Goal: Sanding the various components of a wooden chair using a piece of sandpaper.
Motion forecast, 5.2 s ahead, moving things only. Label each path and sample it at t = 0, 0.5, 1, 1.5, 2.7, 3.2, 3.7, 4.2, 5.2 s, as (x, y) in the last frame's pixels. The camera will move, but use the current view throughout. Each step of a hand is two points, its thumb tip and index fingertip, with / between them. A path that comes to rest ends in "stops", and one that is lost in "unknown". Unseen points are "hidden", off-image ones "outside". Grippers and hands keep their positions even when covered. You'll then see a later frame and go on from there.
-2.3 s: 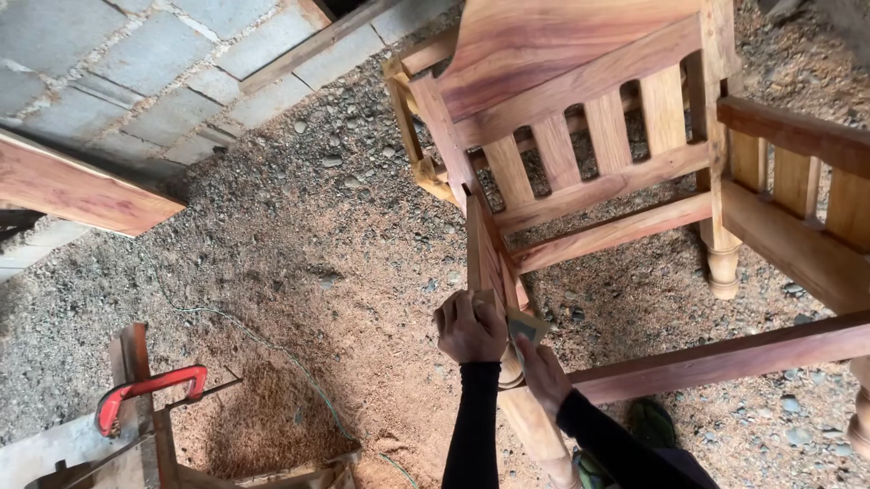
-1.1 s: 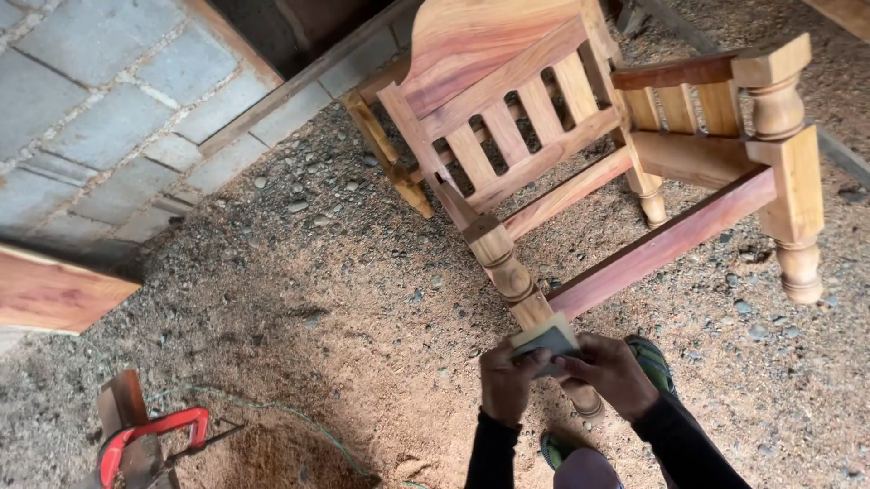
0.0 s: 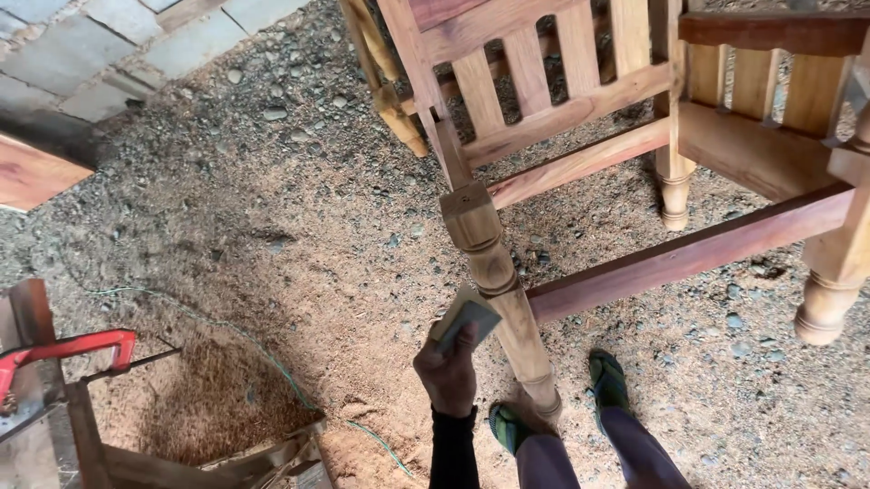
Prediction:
folded gray sandpaper: (466, 321) (473, 291) (485, 271) (514, 315) (485, 262) (501, 253) (481, 262) (501, 248) (487, 257)
left hand: (469, 325)/(464, 316) (476, 289)/(471, 276) (493, 278)/(486, 270) (522, 321)/(519, 298) (496, 257)/(507, 231) (496, 255)/(493, 226) (492, 259)/(494, 226) (499, 250)/(499, 223) (485, 257)/(494, 224)

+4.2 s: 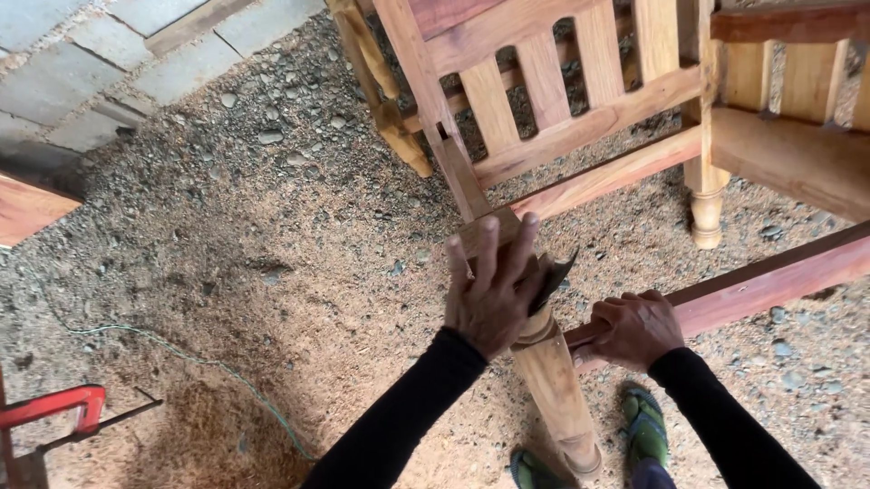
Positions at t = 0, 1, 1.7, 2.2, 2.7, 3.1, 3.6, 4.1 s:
folded gray sandpaper: (551, 283) (535, 297) (572, 352) (572, 330) (552, 383) (586, 360) (581, 346) (595, 344)
left hand: (547, 286)/(546, 251) (531, 296)/(545, 255) (564, 363)/(556, 318) (562, 361)/(553, 346) (532, 417)/(532, 361) (555, 377)/(558, 336) (571, 372)/(561, 323) (567, 359)/(562, 311)

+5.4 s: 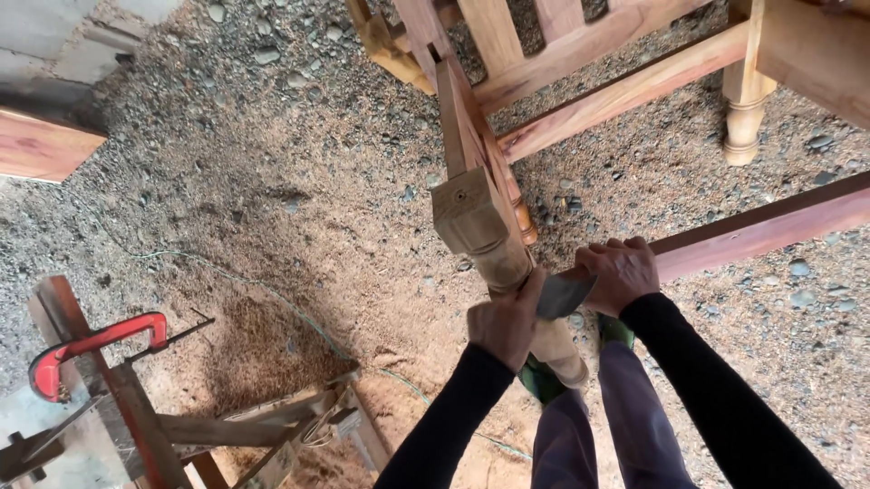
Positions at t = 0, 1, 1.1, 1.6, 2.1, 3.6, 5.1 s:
folded gray sandpaper: (563, 293) (560, 299) (551, 310) (567, 301) (546, 317) (518, 328) (492, 296)
left hand: (529, 313)/(534, 267) (528, 320)/(534, 267) (525, 323)/(533, 270) (527, 312)/(538, 265) (522, 325)/(532, 275) (531, 326)/(526, 311) (490, 285)/(488, 289)
right hand: (568, 290)/(587, 276) (574, 286)/(586, 273) (572, 294)/(588, 274) (579, 277)/(589, 276) (571, 292)/(586, 273) (557, 255)/(558, 231) (492, 263)/(494, 237)

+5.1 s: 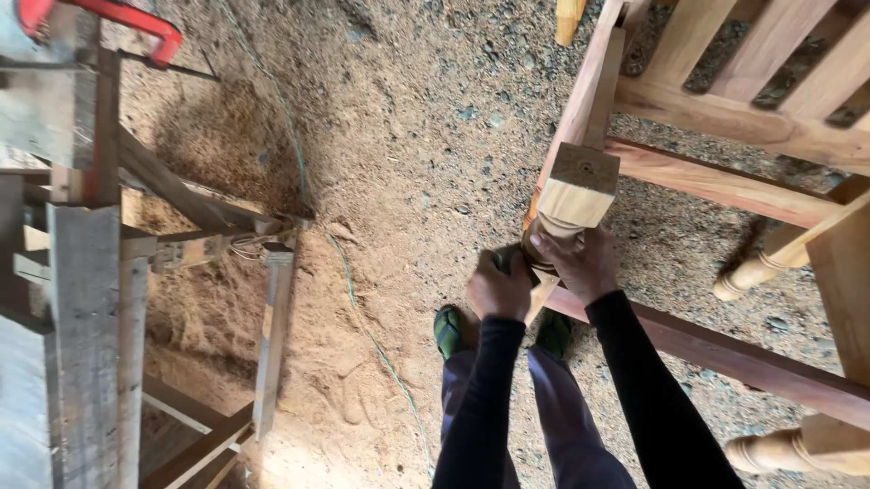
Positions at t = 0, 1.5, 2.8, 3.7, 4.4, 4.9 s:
folded gray sandpaper: (508, 259) (498, 239) (532, 220) (532, 216) (494, 273) (526, 223)
left hand: (515, 251)/(509, 252) (514, 237)/(513, 238) (540, 230)/(537, 233) (540, 222)/(537, 227) (503, 263)/(497, 267) (536, 221)/(544, 204)
right hand: (536, 237)/(549, 218) (535, 244)/(547, 225) (574, 264)/(623, 276) (576, 258)/(618, 270) (573, 238)/(614, 241) (571, 256)/(580, 237)

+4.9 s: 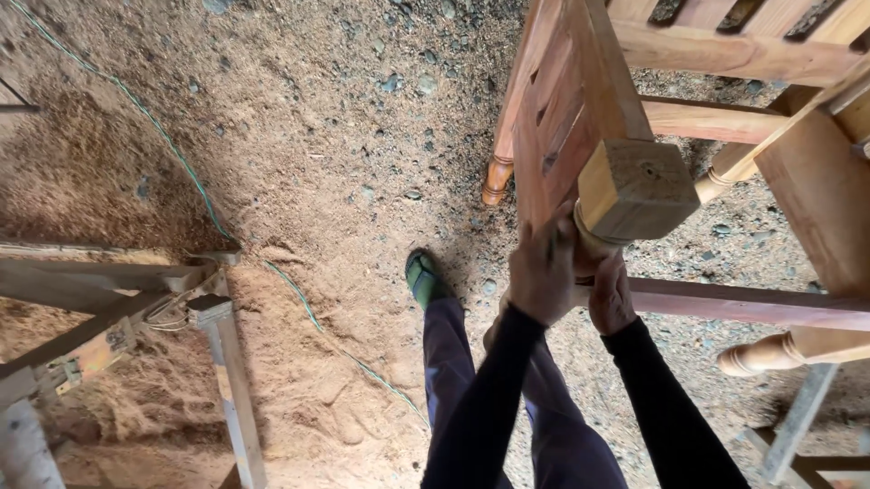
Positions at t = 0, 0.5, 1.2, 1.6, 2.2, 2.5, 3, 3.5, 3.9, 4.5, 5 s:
folded gray sandpaper: (556, 240) (572, 276) (601, 341) (718, 393) (618, 243) (619, 244) (599, 227) (605, 214) (609, 216) (613, 246) (628, 249)
left hand: (570, 239)/(571, 213) (573, 231)/(573, 225) (616, 355)/(600, 318) (751, 416)/(719, 357) (744, 171)/(708, 142) (787, 172)/(758, 140) (793, 177)/(760, 142) (778, 184)/(755, 145) (770, 188)/(751, 148) (780, 191)/(757, 151) (808, 192)/(776, 150)
right hand: (607, 262)/(600, 231) (637, 254)/(617, 240) (670, 338)/(667, 316) (670, 394)/(718, 337) (628, 250)/(596, 243) (623, 243)/(604, 238) (611, 231)/(594, 246) (613, 219)/(593, 227) (610, 229)/(590, 239) (609, 251)/(583, 262) (628, 254)/(604, 239)

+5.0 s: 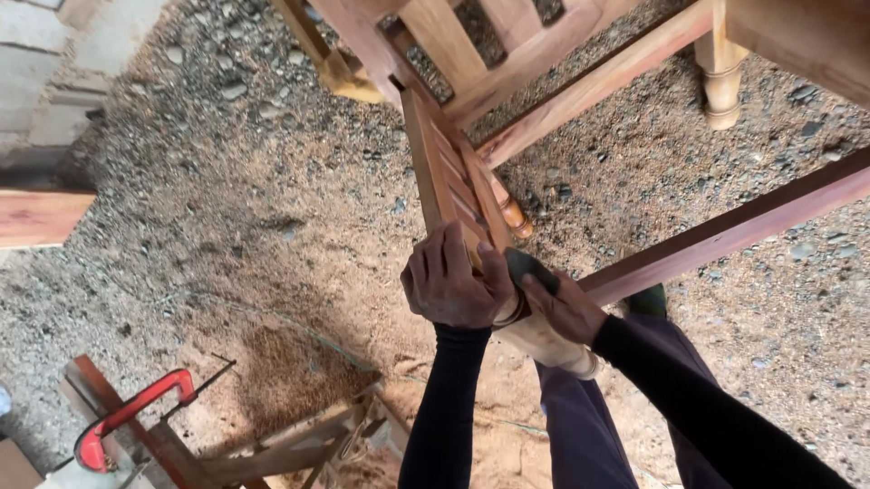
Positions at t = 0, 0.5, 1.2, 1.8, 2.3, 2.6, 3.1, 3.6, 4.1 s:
folded gray sandpaper: (530, 270) (515, 256) (538, 276) (531, 279) (527, 265) (540, 287) (518, 274) (524, 265) hidden
right hand: (522, 279)/(515, 270) (511, 267)/(499, 266) (526, 291)/(520, 264) (541, 285)/(529, 254) (521, 276)/(515, 257) (533, 292)/(520, 273) (504, 278)/(496, 276) (510, 258)/(494, 273) (535, 267)/(518, 264)

